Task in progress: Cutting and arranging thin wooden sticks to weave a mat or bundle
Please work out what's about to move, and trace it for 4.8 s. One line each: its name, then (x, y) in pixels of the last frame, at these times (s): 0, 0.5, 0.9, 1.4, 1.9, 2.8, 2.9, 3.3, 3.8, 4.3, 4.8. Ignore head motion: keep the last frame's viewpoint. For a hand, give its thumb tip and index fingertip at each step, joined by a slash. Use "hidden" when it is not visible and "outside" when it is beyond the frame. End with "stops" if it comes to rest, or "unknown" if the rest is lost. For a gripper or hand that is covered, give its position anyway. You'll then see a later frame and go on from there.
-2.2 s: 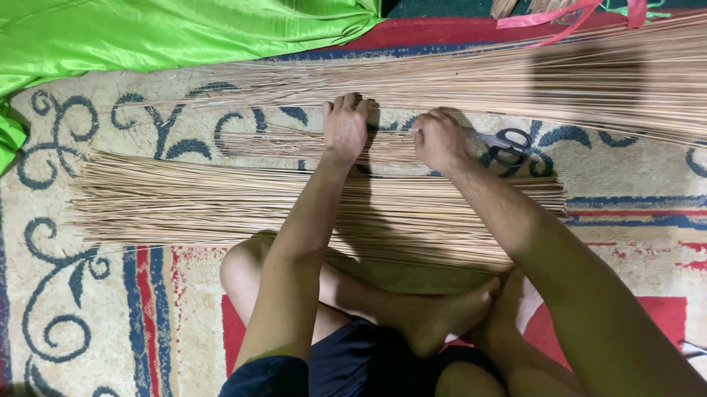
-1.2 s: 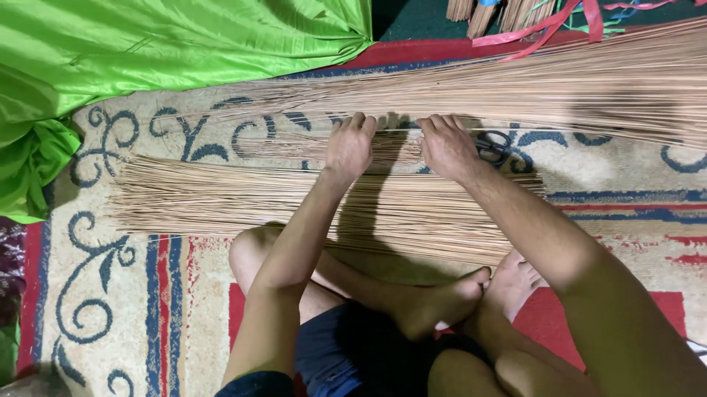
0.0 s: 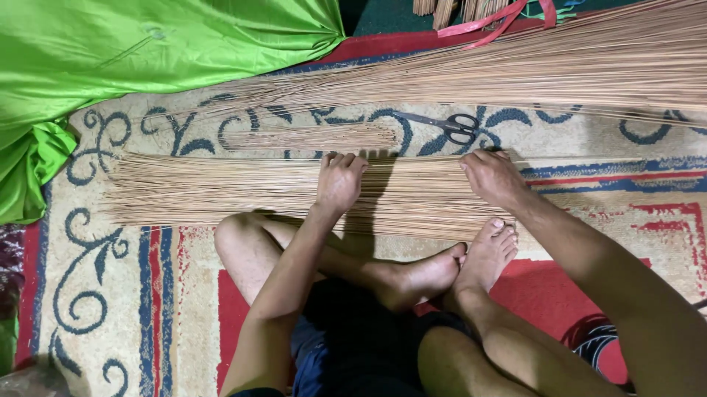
few long thin wooden sticks: (403, 160) (341, 167) (316, 167) (323, 169) (325, 178) (319, 163) (320, 162) (319, 165) stops
left hand: (365, 167)/(362, 169) (397, 174)/(398, 173) (380, 170)/(377, 170) (392, 170)/(395, 171) (401, 177)/(403, 178) (381, 161)/(383, 159) (381, 160)/(382, 159) (387, 162)/(388, 162) stops
right hand: (464, 168)/(464, 165) (441, 180)/(438, 176) (465, 179)/(462, 176) (504, 173)/(498, 168) (514, 185)/(516, 185) (518, 150)/(519, 139) (520, 149)/(521, 137) (526, 147)/(526, 135) (517, 149)/(531, 134) (521, 147)/(538, 131) (527, 145)/(537, 136)

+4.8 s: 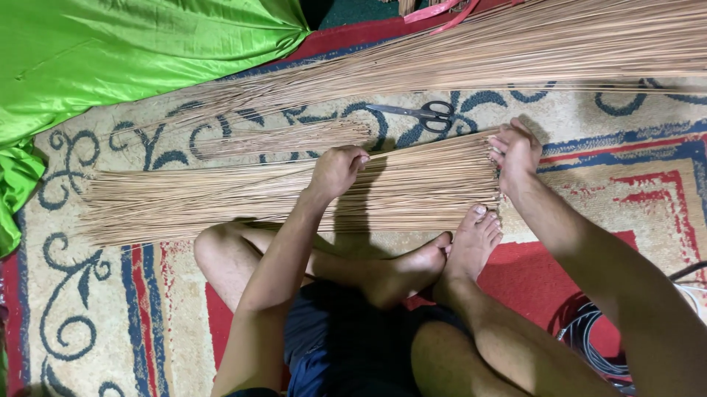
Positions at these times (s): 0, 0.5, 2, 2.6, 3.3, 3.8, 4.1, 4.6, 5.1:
few long thin wooden sticks: (294, 172) (321, 174) (400, 168) (419, 181) (423, 181) (437, 177) (434, 178) (436, 177) (436, 183)
left hand: (365, 160)/(366, 162) (389, 178)/(389, 178) (373, 183)/(373, 183) (386, 194)/(388, 189) (390, 194)/(390, 191) (374, 189)/(374, 187) (383, 189)/(383, 186) (363, 181)/(361, 173) (366, 171)/(369, 159)
right hand: (503, 129)/(514, 119) (411, 180)/(403, 174) (425, 184)/(417, 179) (418, 192)/(410, 188) (414, 192)/(406, 188) (429, 186)/(423, 185) (415, 185)/(407, 185) (423, 184)/(418, 185) (399, 179)/(397, 189)

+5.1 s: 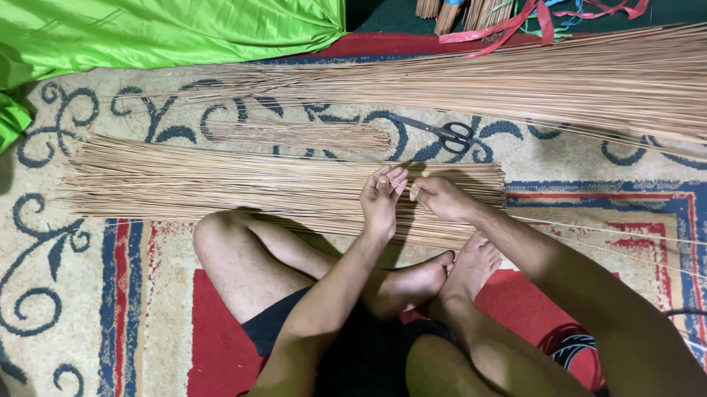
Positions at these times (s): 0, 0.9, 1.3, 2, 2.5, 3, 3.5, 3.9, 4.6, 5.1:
black-handled scissors: (439, 131) (437, 127) (405, 142) (396, 142) (392, 142) (386, 144) (405, 131) (443, 136) stops
few long thin wooden sticks: (453, 201) (434, 184) (435, 186) (433, 188) (434, 188) (438, 190) (463, 199) (471, 203) (510, 205) (514, 207)
left hand: (384, 178)/(389, 166) (370, 160)/(376, 150) (372, 158)/(380, 148) (374, 159)/(384, 155) (374, 159)/(383, 153) (376, 157)/(387, 152) (368, 159)/(376, 149) (363, 162)/(369, 152) (355, 154)/(327, 126) (363, 179)/(365, 177)
right hand: (417, 191)/(413, 200) (449, 145)/(454, 131) (416, 161)/(435, 149) (406, 158)/(423, 144) (404, 155)/(419, 142) (396, 156)/(412, 136) (425, 146)/(434, 137) (467, 146)/(469, 140) (419, 182)/(417, 184) (444, 195)/(438, 194)

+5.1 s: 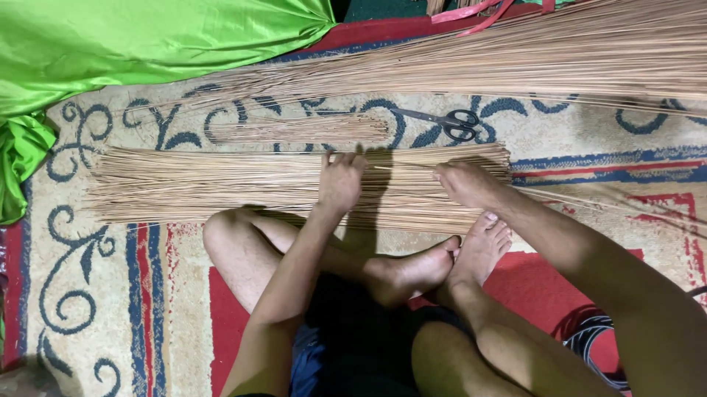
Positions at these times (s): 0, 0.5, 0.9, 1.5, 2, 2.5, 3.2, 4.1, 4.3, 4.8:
few long thin wooden sticks: (517, 189) (482, 179) (431, 169) (374, 168) (332, 175) (321, 182) (321, 184) hidden hidden hidden
left hand: (360, 171)/(363, 169) (384, 180)/(393, 176) (370, 180)/(374, 180) (350, 175)/(346, 179) (377, 185)/(381, 184) (372, 186)/(377, 184) (371, 187)/(374, 186) (345, 175)/(346, 168) (342, 165)/(344, 159) (329, 126)/(335, 118)
right hand: (443, 181)/(437, 180) (426, 183)/(420, 179) (446, 180)/(445, 180) (455, 179)/(454, 178) (436, 187)/(433, 184) (445, 185)/(446, 183) (445, 186)/(444, 185) (418, 115)/(418, 106) (414, 109)/(413, 101) (413, 102)/(416, 104)

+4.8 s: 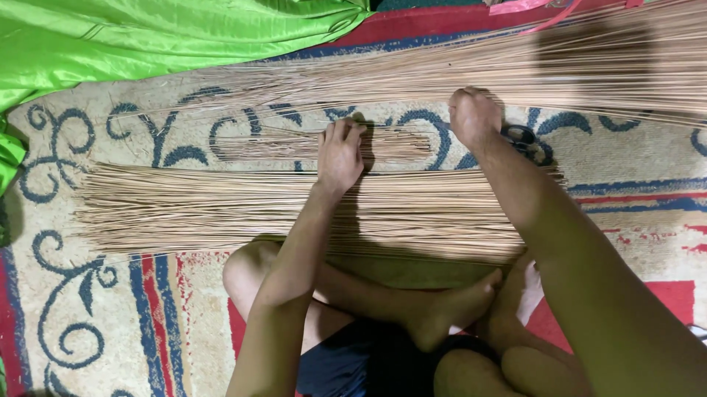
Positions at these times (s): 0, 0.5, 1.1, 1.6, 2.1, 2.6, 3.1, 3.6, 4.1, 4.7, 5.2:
few long thin wooden sticks: (425, 105) (417, 103) (394, 126) (397, 128) (399, 129) (405, 128) (434, 144) (447, 179) (449, 186) (430, 191) (394, 188)
left hand: (357, 142)/(364, 132) (351, 151)/(362, 127) (354, 151)/(364, 131) (350, 144)/(356, 134) (354, 141)/(360, 128) (370, 142)/(374, 135) (424, 166)/(432, 151) (381, 193)/(392, 189) (423, 195)/(429, 198) (436, 201)/(441, 201) (398, 198)/(399, 195)
right hand: (452, 109)/(454, 111) (450, 116)/(456, 113) (413, 138)/(412, 134) (431, 105)/(433, 101) (426, 97)/(429, 97) (433, 106)/(437, 105) (441, 155)/(440, 151) (508, 183)/(510, 182) (472, 187)/(472, 186) (466, 195)/(465, 194) (507, 193)/(507, 190)

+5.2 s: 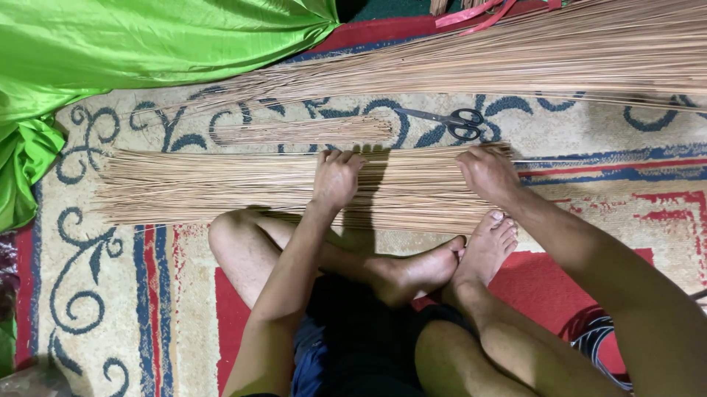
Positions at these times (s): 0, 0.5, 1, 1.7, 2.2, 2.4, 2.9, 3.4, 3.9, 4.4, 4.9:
few long thin wooden sticks: (359, 161) (320, 161) (317, 169) (313, 174) (307, 162) (308, 159) (308, 157) (311, 162) (337, 166) (375, 168) (417, 167)
left hand: (360, 166)/(361, 165) (382, 171)/(384, 172) (382, 171)/(384, 169) (378, 175)/(382, 171) (361, 163)/(370, 157) (359, 161)/(369, 157) (361, 157)/(368, 154) (363, 164)/(370, 165) (394, 178)/(402, 176) (378, 183)/(389, 179) (353, 180)/(363, 175)
right hand: (460, 165)/(460, 164) (451, 166)/(451, 166) (515, 168)/(509, 167) (510, 173)/(507, 167) (510, 138)/(518, 122) (509, 137)/(519, 121) (512, 133)/(522, 120) (507, 127)/(518, 108) (427, 181)/(423, 181) (433, 183)/(428, 181) (471, 174)/(474, 173)

